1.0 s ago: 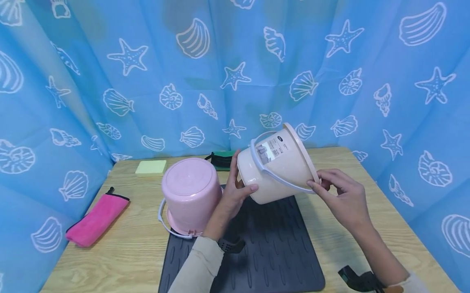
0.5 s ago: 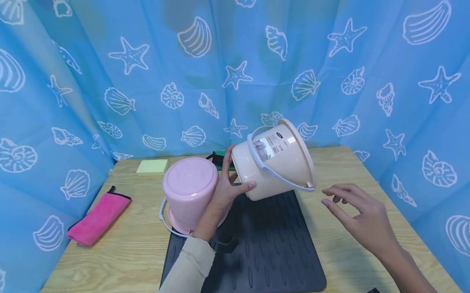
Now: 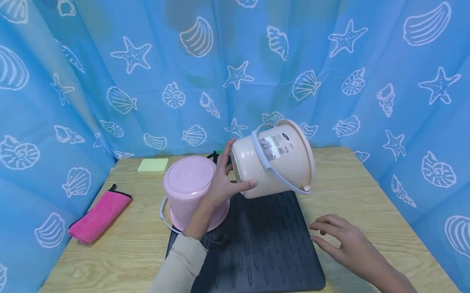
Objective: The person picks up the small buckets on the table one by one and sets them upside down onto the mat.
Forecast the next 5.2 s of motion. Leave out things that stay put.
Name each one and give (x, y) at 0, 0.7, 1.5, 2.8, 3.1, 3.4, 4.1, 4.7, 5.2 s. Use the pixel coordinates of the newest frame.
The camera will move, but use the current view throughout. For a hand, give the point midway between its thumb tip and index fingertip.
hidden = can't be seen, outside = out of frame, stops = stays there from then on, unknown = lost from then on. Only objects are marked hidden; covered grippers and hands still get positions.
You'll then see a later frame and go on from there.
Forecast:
cream plastic bucket: (272, 161) (267, 162) (268, 164) (268, 174) (269, 178) (268, 179) (268, 185) stops
left hand: (248, 157) (244, 156) (251, 155) (263, 156) (267, 158) (268, 160) (271, 164) (275, 163) (279, 163)
right hand: (311, 231) (301, 252) (297, 262) stops

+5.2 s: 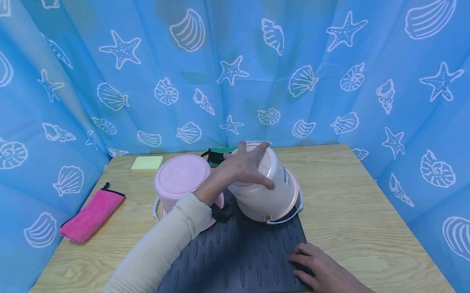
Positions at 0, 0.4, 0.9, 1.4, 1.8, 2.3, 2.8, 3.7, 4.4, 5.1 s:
cream plastic bucket: (264, 184) (265, 184) (267, 185) (268, 185) (268, 186) (270, 186) stops
left hand: (273, 162) (276, 162) (279, 162) (282, 162) (284, 162) (286, 163) (289, 164) (293, 165) (295, 167) (291, 160)

